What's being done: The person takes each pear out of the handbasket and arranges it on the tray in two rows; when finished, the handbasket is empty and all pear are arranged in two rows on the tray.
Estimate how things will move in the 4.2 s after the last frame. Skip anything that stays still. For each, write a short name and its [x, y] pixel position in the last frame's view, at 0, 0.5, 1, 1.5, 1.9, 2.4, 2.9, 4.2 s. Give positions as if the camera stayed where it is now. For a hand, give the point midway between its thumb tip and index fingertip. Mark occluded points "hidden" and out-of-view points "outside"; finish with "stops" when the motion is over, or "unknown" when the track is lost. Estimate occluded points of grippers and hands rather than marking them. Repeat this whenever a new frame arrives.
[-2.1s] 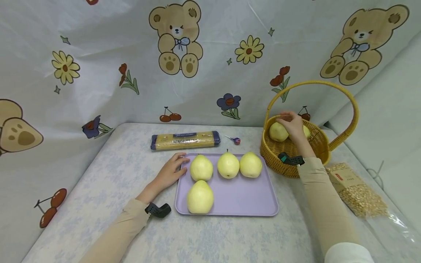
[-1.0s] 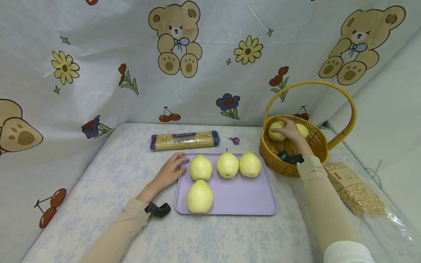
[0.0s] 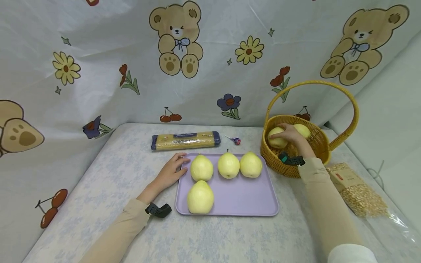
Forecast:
pale yellow pear: [278, 137] [281, 128] [273, 135] [254, 154] [237, 175] [228, 191] [227, 196] [234, 198]
right hand: [278, 130] [282, 118] [275, 125] [254, 147] [234, 169] [224, 185] [222, 191] [231, 191]

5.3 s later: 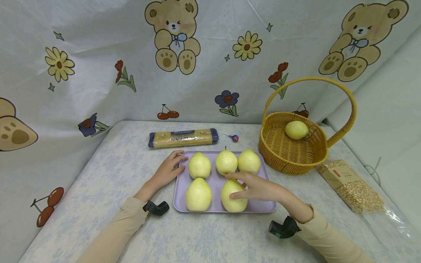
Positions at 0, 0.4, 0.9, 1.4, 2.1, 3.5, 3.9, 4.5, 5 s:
pale yellow pear: [297, 130] [297, 130] [297, 130] [297, 130] [297, 130] [292, 132] [291, 134] [286, 134] [285, 134]
right hand: [230, 188] [237, 174] [268, 125] [289, 110] [302, 115] [297, 126] [297, 126] [301, 131] [289, 127]

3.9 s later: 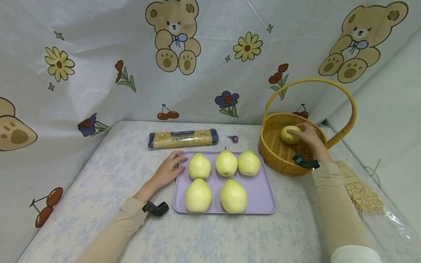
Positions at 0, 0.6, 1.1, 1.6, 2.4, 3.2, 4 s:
pale yellow pear: [291, 134] [286, 135] [285, 135] [286, 137] [289, 131] [267, 173] [261, 195]
right hand: [297, 127] [301, 132] [289, 128] [288, 131] [293, 123] [269, 165] [259, 187]

